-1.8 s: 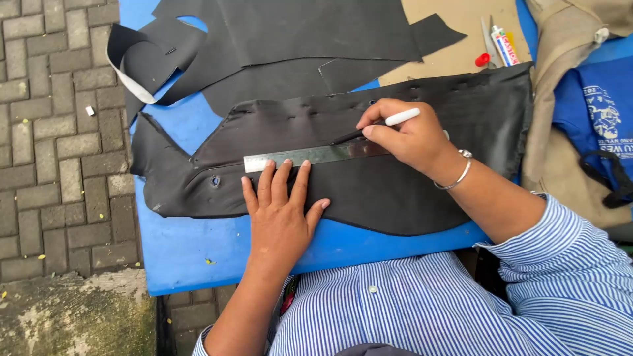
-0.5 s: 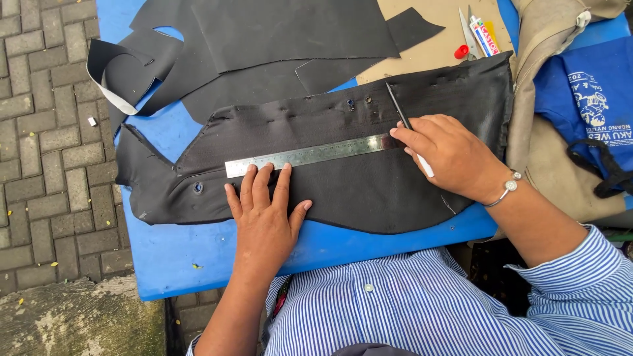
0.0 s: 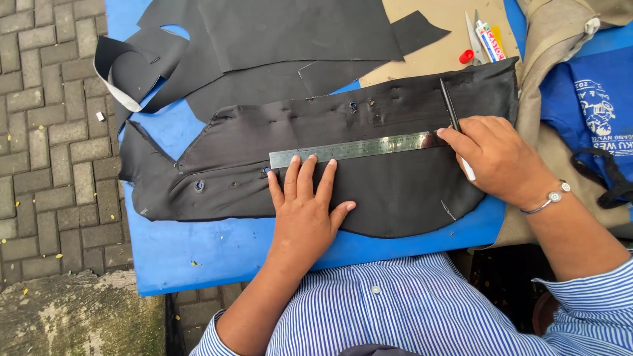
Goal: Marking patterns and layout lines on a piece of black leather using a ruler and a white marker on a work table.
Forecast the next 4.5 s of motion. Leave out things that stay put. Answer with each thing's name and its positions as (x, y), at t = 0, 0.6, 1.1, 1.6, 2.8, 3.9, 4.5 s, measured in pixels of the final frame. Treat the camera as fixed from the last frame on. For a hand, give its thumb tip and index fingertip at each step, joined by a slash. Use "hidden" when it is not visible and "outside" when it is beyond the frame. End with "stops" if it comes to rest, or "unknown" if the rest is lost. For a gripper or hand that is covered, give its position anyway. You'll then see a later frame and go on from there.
steel ruler: (369, 147) (372, 148) (371, 148) (371, 150) (377, 151) (298, 150) (293, 152)
black marker pen with white cap: (456, 129) (427, 131) (431, 124) (442, 119) (499, 120) (236, 138) (243, 141)
left hand: (352, 202)/(332, 162) (356, 197)/(335, 161) (356, 194)/(334, 159) (358, 194)/(339, 157) (365, 196)/(350, 156) (282, 202)/(258, 162) (278, 206)/(252, 168)
right hand: (462, 138)/(443, 132) (409, 130)/(398, 128) (408, 125)/(406, 121) (417, 126)/(417, 125) (472, 122)/(472, 119) (223, 140)/(216, 138) (233, 148)/(234, 143)

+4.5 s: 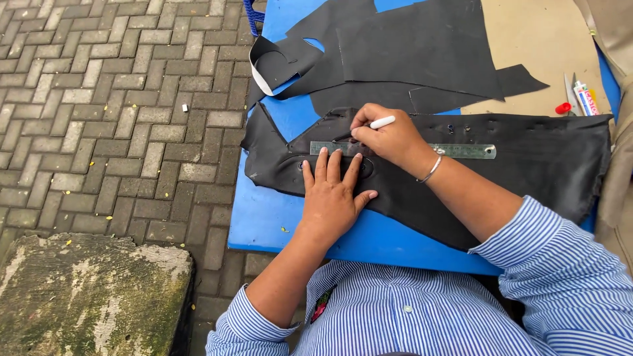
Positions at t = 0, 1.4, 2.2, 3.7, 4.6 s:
black marker pen with white cap: (363, 130) (461, 130) (468, 130) (484, 137) (536, 138)
left hand: (375, 193)/(357, 157) (389, 187)/(369, 158) (411, 193)/(395, 158) stops
right hand: (354, 133)/(354, 131) (450, 131)/(445, 130) (459, 130)/(454, 130) (465, 141)/(463, 134) (514, 141)/(511, 137)

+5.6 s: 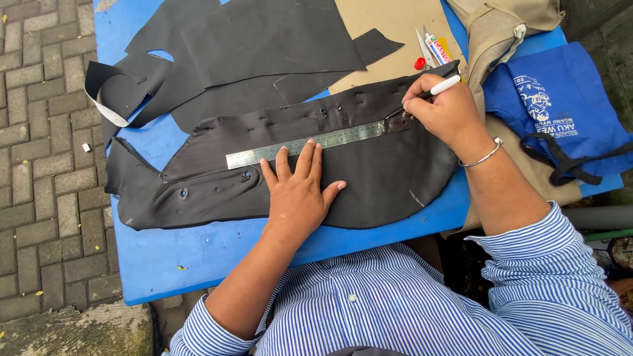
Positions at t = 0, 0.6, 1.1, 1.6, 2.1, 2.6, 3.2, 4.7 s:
steel ruler: (323, 140) (324, 141) (338, 138) (343, 135) (343, 136) (350, 135) (282, 159) (261, 166)
black marker pen with white cap: (421, 98) (443, 95) (434, 98) (439, 98) (456, 97) (466, 96) (393, 91) (220, 146)
left hand: (345, 184)/(317, 147) (345, 184)/(318, 149) (359, 181)/(332, 145) (363, 178)/(337, 142) (363, 179)/(337, 143) (373, 181)/(346, 142) (304, 196)/(283, 160) (265, 205)/(239, 176)
right hand: (409, 103)/(406, 101) (427, 98)/(424, 95) (415, 98)/(412, 96) (421, 99)/(421, 99) (446, 97)/(445, 99) (455, 95)/(453, 96) (378, 96)/(374, 85) (210, 160)/(205, 152)

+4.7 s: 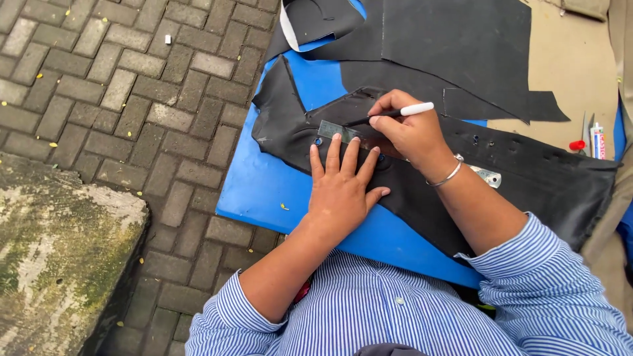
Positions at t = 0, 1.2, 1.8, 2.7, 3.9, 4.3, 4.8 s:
steel ruler: (407, 153) (418, 154) (418, 154) (437, 149) (437, 144) stops
black marker pen with white cap: (389, 116) (519, 160) (518, 163) (540, 165) (409, 107) (447, 118) (473, 128)
left hand: (389, 189)/(376, 150) (402, 187)/(382, 147) (439, 203)/(430, 162) (452, 199)/(442, 157) (432, 185)/(415, 140) stops
right hand: (371, 122)/(370, 113) (500, 157)/(500, 153) (494, 160)/(493, 153) (523, 161)/(521, 152) (401, 110)/(395, 102) (438, 119)/(436, 115) (455, 126)/(453, 125)

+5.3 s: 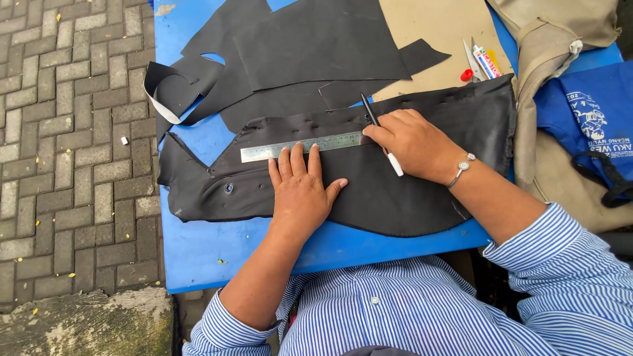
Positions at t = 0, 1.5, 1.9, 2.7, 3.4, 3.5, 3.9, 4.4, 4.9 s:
steel ruler: (335, 141) (395, 134) (393, 134) (395, 134) stops
black marker pen with white cap: (382, 135) (355, 115) (350, 117) (357, 113) (390, 112) (389, 114) (412, 107) (433, 105) (498, 100)
left hand: (345, 180)/(313, 149) (390, 184)/(365, 146) stops
right hand: (379, 138)/(369, 129) (339, 124)/(336, 117) (334, 124)/(331, 120) (341, 119)/(338, 117) (371, 121)/(366, 117) (367, 127)/(362, 124) (390, 118)/(387, 117) (413, 115)/(412, 115) (480, 103)/(479, 105)

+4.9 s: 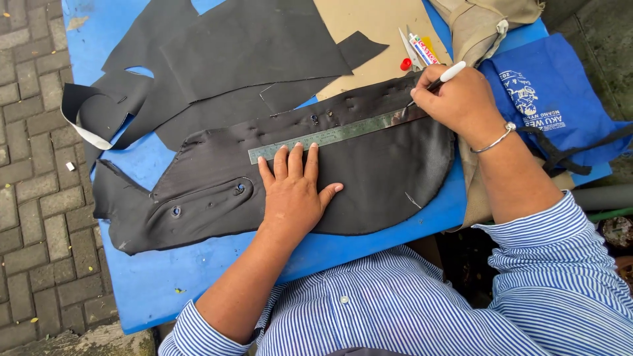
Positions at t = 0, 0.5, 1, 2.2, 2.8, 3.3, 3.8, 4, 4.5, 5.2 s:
steel ruler: (344, 132) (316, 133) (268, 138) (265, 139) (270, 135) (272, 133) (269, 124) (270, 137) (271, 137) (267, 142)
black marker pen with white cap: (435, 85) (360, 79) (216, 119) (206, 128) (218, 115) (346, 111) (342, 105) (336, 122) (316, 146) (281, 114)
left hand: (341, 184)/(313, 144) (311, 179)/(283, 142) (269, 183)/(242, 151) (270, 181)/(244, 152) (271, 176)/(245, 144) (272, 174)/(244, 143) (274, 171)/(240, 132) (277, 176)/(250, 143) stops
right hand: (419, 91)/(419, 92) (327, 92)/(334, 90) (201, 132)/(199, 127) (192, 139)/(184, 130) (198, 122)/(189, 112) (343, 128)/(331, 112) (340, 110)/(331, 112) (333, 125)/(323, 127) (308, 160)/(299, 143) (271, 114)/(253, 98)

